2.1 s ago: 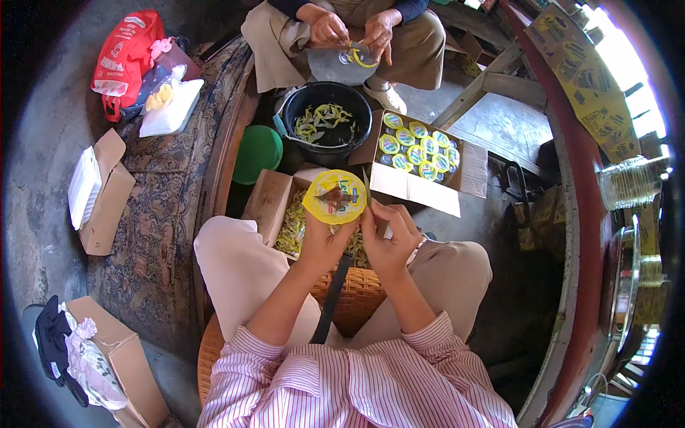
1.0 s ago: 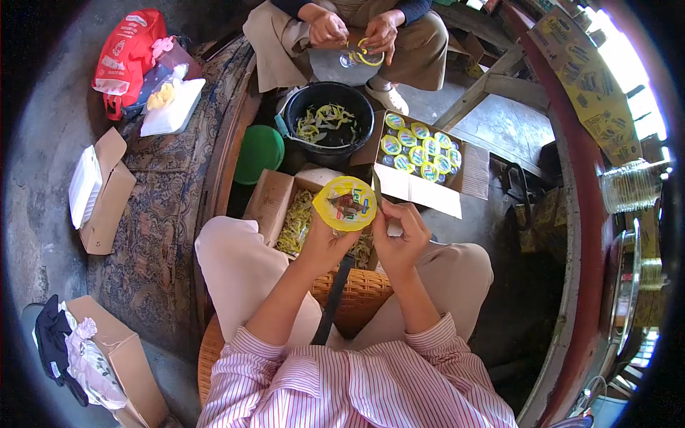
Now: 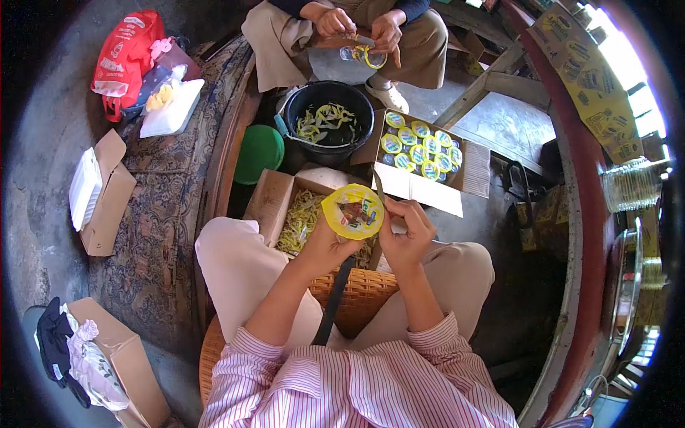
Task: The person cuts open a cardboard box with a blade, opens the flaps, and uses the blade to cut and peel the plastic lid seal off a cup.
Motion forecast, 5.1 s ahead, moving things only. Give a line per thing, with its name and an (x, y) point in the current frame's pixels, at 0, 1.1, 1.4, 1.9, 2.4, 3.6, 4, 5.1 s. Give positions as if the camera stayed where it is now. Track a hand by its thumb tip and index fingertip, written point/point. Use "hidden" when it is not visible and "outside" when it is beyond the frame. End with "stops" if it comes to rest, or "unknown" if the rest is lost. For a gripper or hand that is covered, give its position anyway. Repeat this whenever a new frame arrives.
plastic cup with yellow printed lid seal: (353, 211) (349, 205) (344, 195) (343, 196) (352, 202) (341, 208) (354, 216) (355, 212)
small knife: (381, 194) (378, 189) (379, 193) (379, 193) (381, 193) (375, 210) (382, 203) (385, 195)
left hand: (362, 238)/(363, 211) (365, 231)/(344, 195) (362, 221)/(341, 185) (357, 217)/(345, 190) (363, 230)/(353, 198) (357, 241)/(338, 192) (365, 244)/(349, 198) (367, 242)/(352, 197)
right hand: (384, 208)/(388, 201) (382, 206)/(386, 201) (381, 207)/(386, 202) (381, 209)/(385, 204) (384, 207)/(388, 202) (385, 219)/(387, 219) (386, 216)/(390, 213) (389, 211)/(393, 207)

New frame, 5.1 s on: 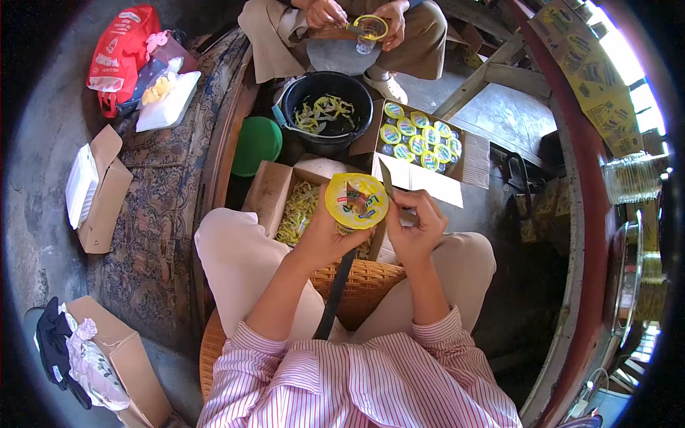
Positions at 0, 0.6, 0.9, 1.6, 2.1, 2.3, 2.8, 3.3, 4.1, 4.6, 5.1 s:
plastic cup with yellow printed lid seal: (356, 201) (354, 204) (359, 210) (349, 197) (356, 204) (356, 202) (354, 195) (355, 197) (346, 192) (343, 187) (354, 192)
left hand: (369, 231)/(353, 185) (363, 237)/(349, 186) (363, 243)/(355, 191) (358, 229)/(333, 177) (362, 234)/(340, 185) (362, 234)/(337, 187) (362, 222)/(341, 178) (364, 226)/(342, 180) (357, 222)/(339, 176) (356, 212)/(329, 172) (362, 219)/(339, 177)

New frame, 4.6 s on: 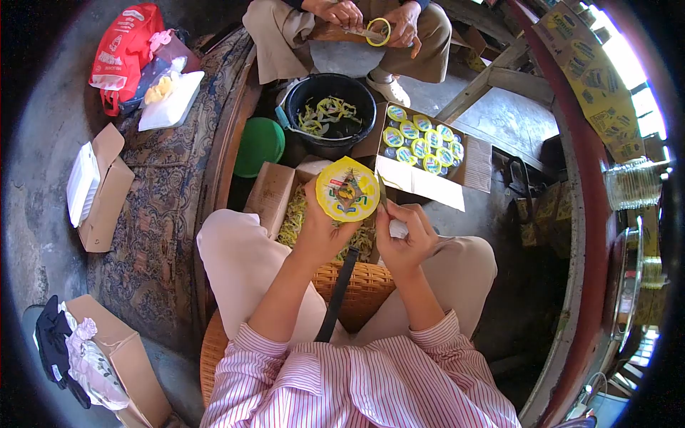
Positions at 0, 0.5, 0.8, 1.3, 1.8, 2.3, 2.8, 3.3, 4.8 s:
plastic cup with yellow printed lid seal: (347, 190) (358, 196) (360, 200) (357, 206) (356, 209) (359, 218) (361, 210) (354, 201) (352, 198)
left hand: (360, 216)/(333, 175) (365, 223)/(343, 181) (368, 229)/(346, 182) (372, 233)/(351, 182) (372, 237)/(356, 188) (366, 254)/(361, 197) (376, 238)/(354, 187) (371, 228)/(367, 195) (366, 228)/(364, 198)

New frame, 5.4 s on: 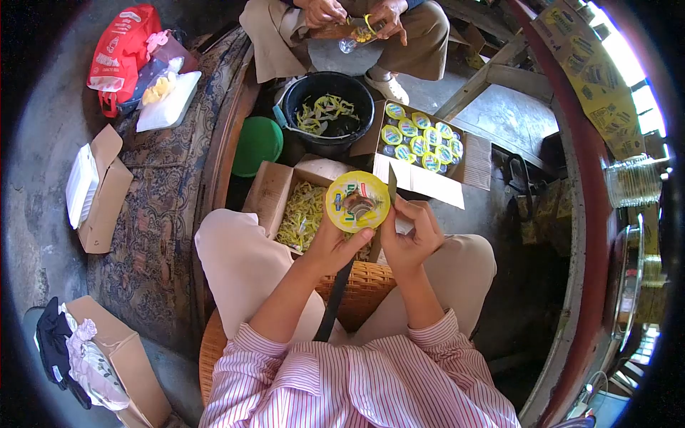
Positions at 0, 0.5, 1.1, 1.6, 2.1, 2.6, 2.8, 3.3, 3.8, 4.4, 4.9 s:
small knife: (392, 188) (383, 195) (389, 190) (383, 192) (388, 188) (386, 189) (385, 192) (388, 191) (393, 197) (391, 203) (389, 205)
left hand: (370, 229)/(368, 200) (365, 219)/(363, 196) (372, 225)/(366, 195) (364, 221)/(360, 193) (369, 228)/(359, 192) (362, 229)/(354, 192) (361, 230)/(351, 188) (360, 235)/(353, 191) (363, 245)/(359, 201) (373, 237)/(364, 199) (362, 236)/(355, 193)
right hand: (391, 204)/(397, 198) (382, 209)/(388, 204) (388, 205)/(393, 200) (384, 206)/(389, 202) (389, 203)/(394, 199) (388, 206)/(393, 203) (390, 206)/(393, 203) (388, 207)/(394, 204) (395, 213)/(398, 210) (388, 218)/(397, 215) (386, 220)/(395, 218)

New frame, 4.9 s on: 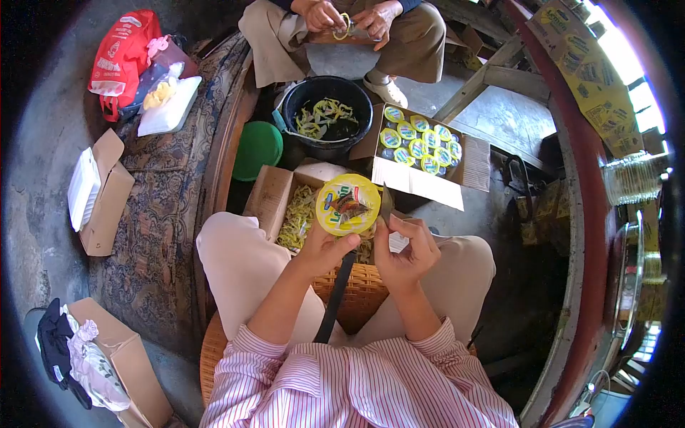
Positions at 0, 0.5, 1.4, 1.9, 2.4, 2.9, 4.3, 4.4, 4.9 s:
small knife: (385, 207) (391, 199) (384, 201) (394, 195) (393, 196) (390, 198) (400, 195) (399, 195) (385, 199)
left hand: (359, 238)/(352, 196) (368, 236)/(369, 209) (361, 226)/(362, 202) (373, 234)/(368, 206) (366, 231)/(366, 202) (366, 229)/(368, 203) (367, 233)/(350, 192) (365, 231)/(345, 189) (370, 237)/(350, 192)
right hand: (382, 221)/(391, 219) (388, 215)/(394, 210) (380, 218)/(388, 214) (391, 214)/(397, 207) (391, 213)/(398, 209) (388, 214)/(393, 211) (398, 212)/(405, 208) (398, 212)/(404, 208) (387, 215)/(392, 211)

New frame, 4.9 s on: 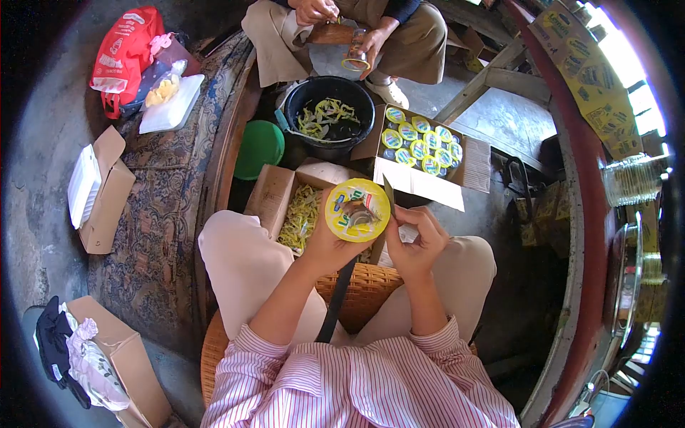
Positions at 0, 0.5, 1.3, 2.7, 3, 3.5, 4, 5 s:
left hand: (375, 235)/(354, 191) (374, 237)/(358, 193) (372, 230)/(353, 187) (374, 234)/(366, 201) (379, 241)/(368, 197) (362, 227)/(353, 190) (377, 227)/(367, 195) (381, 239)/(365, 197)

